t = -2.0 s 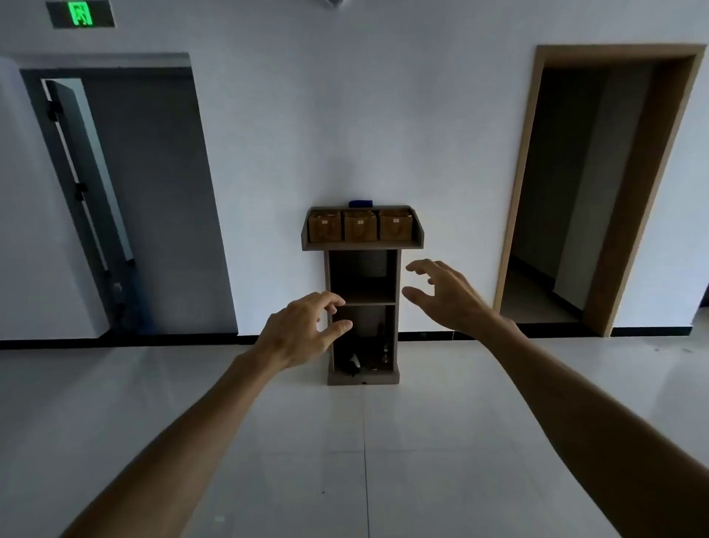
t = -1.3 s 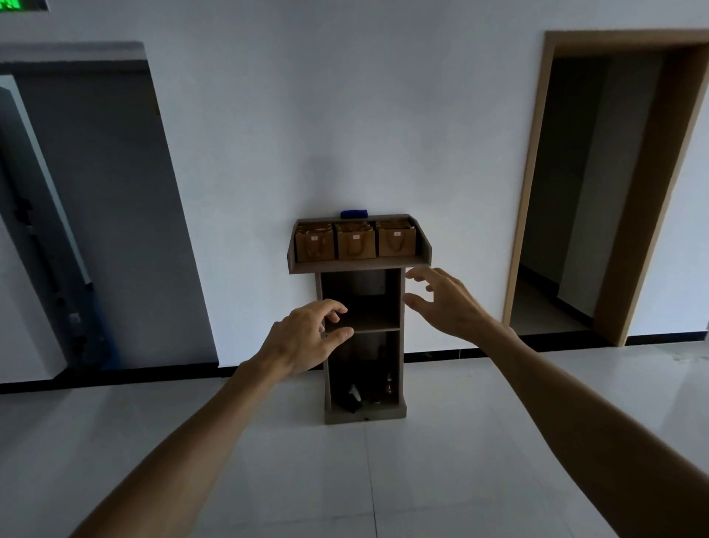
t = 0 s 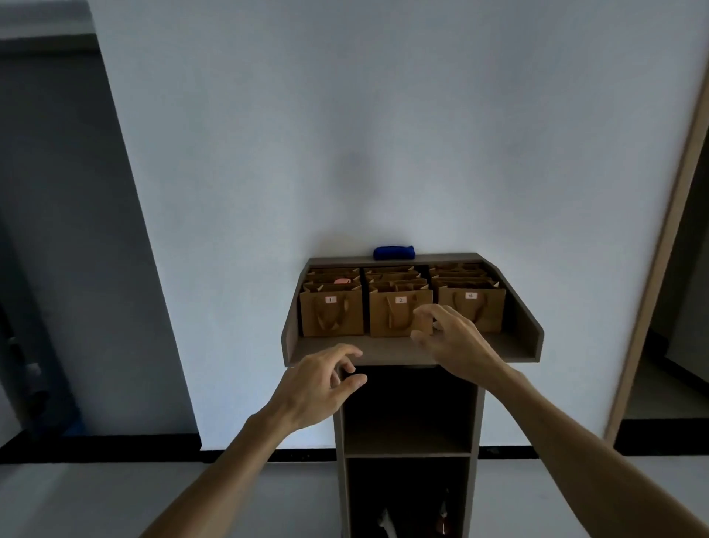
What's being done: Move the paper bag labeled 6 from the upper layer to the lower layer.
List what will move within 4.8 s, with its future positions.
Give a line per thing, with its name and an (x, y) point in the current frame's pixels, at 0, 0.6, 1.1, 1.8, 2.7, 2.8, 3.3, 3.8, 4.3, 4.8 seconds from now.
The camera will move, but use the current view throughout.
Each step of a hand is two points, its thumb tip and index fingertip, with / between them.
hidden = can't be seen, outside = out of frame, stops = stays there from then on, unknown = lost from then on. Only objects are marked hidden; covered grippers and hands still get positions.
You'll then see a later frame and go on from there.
brown paper bag labeled 6: (331, 286) (331, 286) (331, 286) (331, 286) (335, 290) (335, 293) (335, 292) (335, 293) (332, 296) (339, 255)
brown paper bag labeled 1: (331, 312) (331, 312) (331, 312) (333, 302) (335, 302) (335, 301) (335, 293) (336, 285) stops
left hand: (366, 375)/(362, 351) (371, 307)/(370, 297) (340, 289)/(340, 283) (318, 281)/(321, 283) (325, 281)/(327, 277) (325, 281)/(326, 277) (324, 280)/(324, 280) (327, 280)/(328, 284) (325, 280)/(327, 277) (321, 248)/(306, 240)
right hand: (411, 332)/(413, 312) (398, 288)/(397, 276) (364, 280)/(361, 279) (345, 286)/(346, 286) (350, 274)/(347, 273) (351, 274)/(348, 273) (349, 275)/(350, 277) (350, 284)/(347, 273) (338, 294)/(330, 277) (349, 243)/(354, 231)

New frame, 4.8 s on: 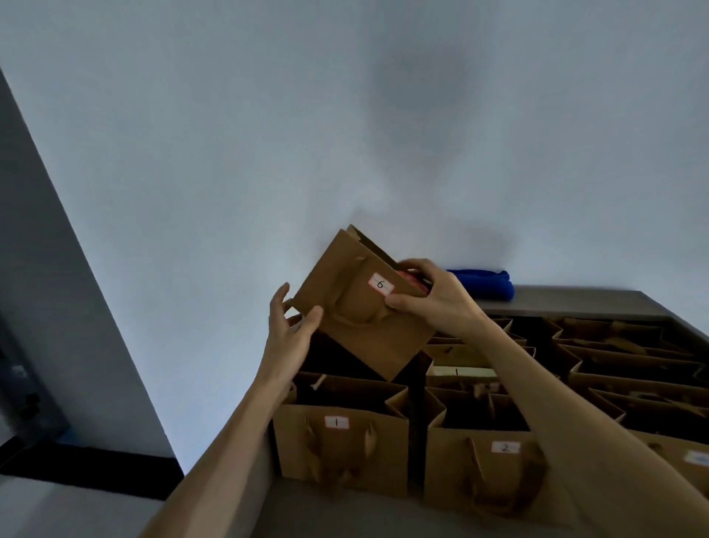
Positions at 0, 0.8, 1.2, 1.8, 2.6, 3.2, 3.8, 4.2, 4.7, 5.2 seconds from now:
brown paper bag labeled 6: (363, 303) (390, 325) (431, 391) outside outside outside outside outside outside outside
left hand: (321, 304)/(292, 279) (332, 308)/(368, 297) (365, 361)/(408, 357) outside outside outside outside outside outside outside
right hand: (385, 297)/(398, 261) (446, 344)/(448, 300) (507, 425)/(507, 365) outside outside outside outside outside outside outside

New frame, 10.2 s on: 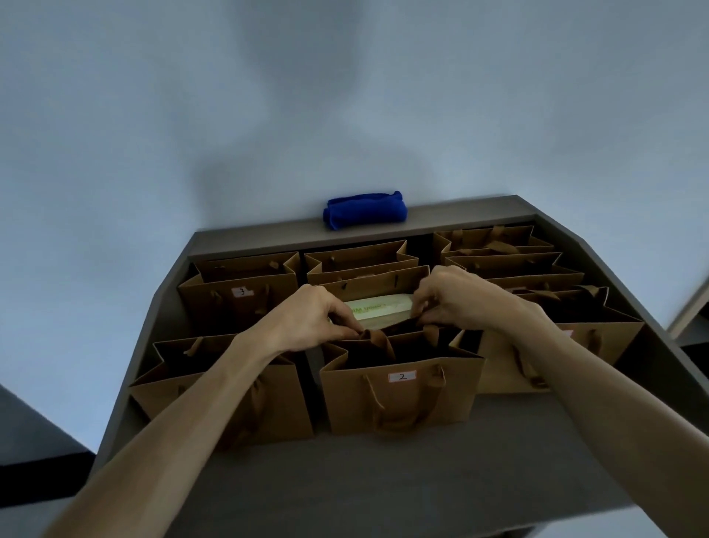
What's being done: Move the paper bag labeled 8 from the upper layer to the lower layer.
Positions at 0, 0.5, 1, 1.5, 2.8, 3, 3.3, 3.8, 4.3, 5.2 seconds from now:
brown paper bag labeled 8: (379, 307) (376, 299) (370, 300) (375, 244) (284, 267) (266, 314) (284, 424) outside outside outside
left hand: (354, 332)/(362, 327) (351, 314)/(351, 300) (351, 307)/(350, 302) (338, 246)/(303, 198) (226, 283)/(235, 264) (200, 316)/(229, 286) (217, 383)/(255, 345) (337, 485)/(381, 448) outside (371, 485)/(361, 463)
right hand: (419, 313)/(408, 309) (403, 302)/(401, 292) (384, 303)/(388, 300) (387, 218)/(392, 219) (364, 226)/(370, 214) (364, 267)/(384, 247) (428, 373)/(432, 324) outside/(584, 459) outside outside

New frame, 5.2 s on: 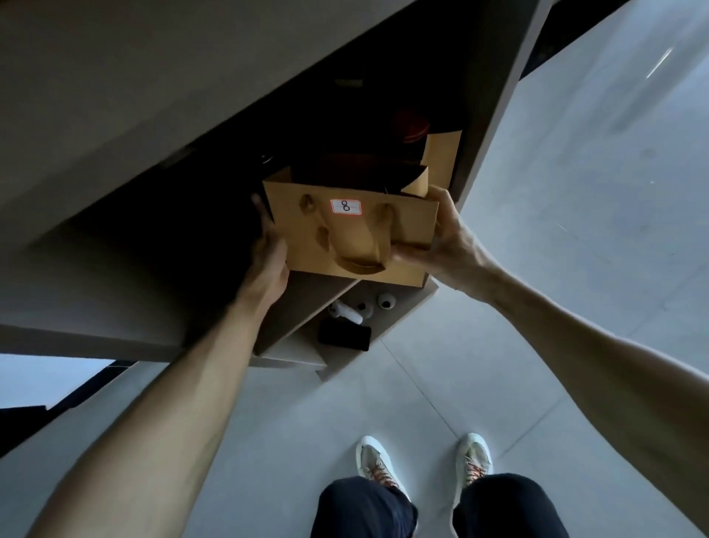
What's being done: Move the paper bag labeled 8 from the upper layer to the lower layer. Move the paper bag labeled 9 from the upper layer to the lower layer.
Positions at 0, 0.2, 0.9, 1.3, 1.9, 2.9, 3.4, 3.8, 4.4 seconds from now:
brown paper bag labeled 8: (349, 225) (354, 232) (345, 220) (360, 181) (385, 138) (385, 138) hidden hidden hidden
left hand: (272, 210)/(253, 202) (276, 205)/(259, 202) (299, 230)/(306, 233) (307, 175)/(309, 175) (294, 192)/(309, 190) unknown
right hand: (390, 254)/(408, 194) (382, 260)/(401, 207) (422, 258)/(404, 252) (415, 233)/(391, 216) (435, 200)/(428, 201) unknown

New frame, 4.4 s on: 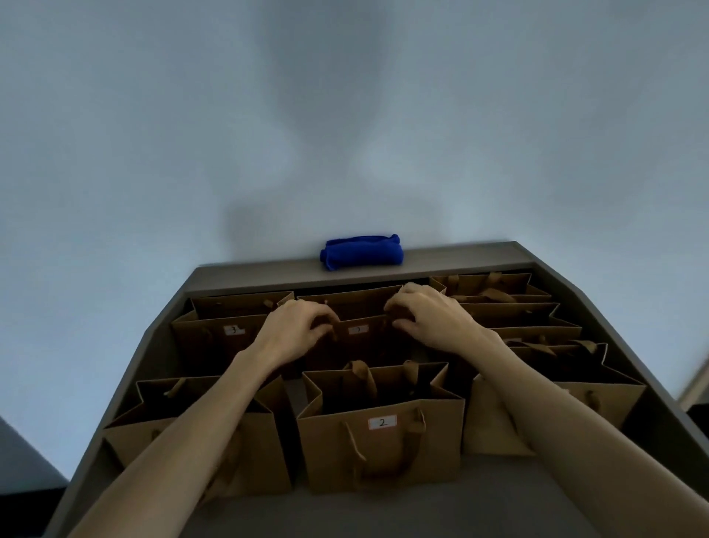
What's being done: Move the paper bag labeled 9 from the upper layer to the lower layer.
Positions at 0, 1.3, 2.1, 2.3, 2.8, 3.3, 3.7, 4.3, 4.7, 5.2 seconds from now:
brown paper bag labeled 9: (490, 287) (490, 287) (490, 287) (490, 287) (490, 287) (490, 287) (490, 287) (494, 301) (496, 308) (495, 297)
brown paper bag labeled 5: (521, 319) (521, 319) (521, 319) (518, 337) (508, 333) (520, 339) (522, 344) (508, 341) (515, 342) (515, 342)
left hand: (330, 324)/(340, 315) (499, 368)/(499, 356) (505, 375)/(503, 371) (489, 331)/(490, 325) (472, 316)/(475, 306) (479, 338)/(484, 333) (482, 358)/(494, 361) (461, 305)/(465, 299) (460, 322)/(468, 316) (461, 297)/(466, 289)
right hand: (393, 320)/(383, 305) (566, 349)/(555, 346) (566, 357)/(553, 354) (577, 373)/(560, 368) (574, 369)/(557, 366) (574, 362)/(561, 359) (549, 323)/(538, 321) (542, 326)/(532, 325) (543, 329)/(533, 330) (541, 321)/(532, 318)

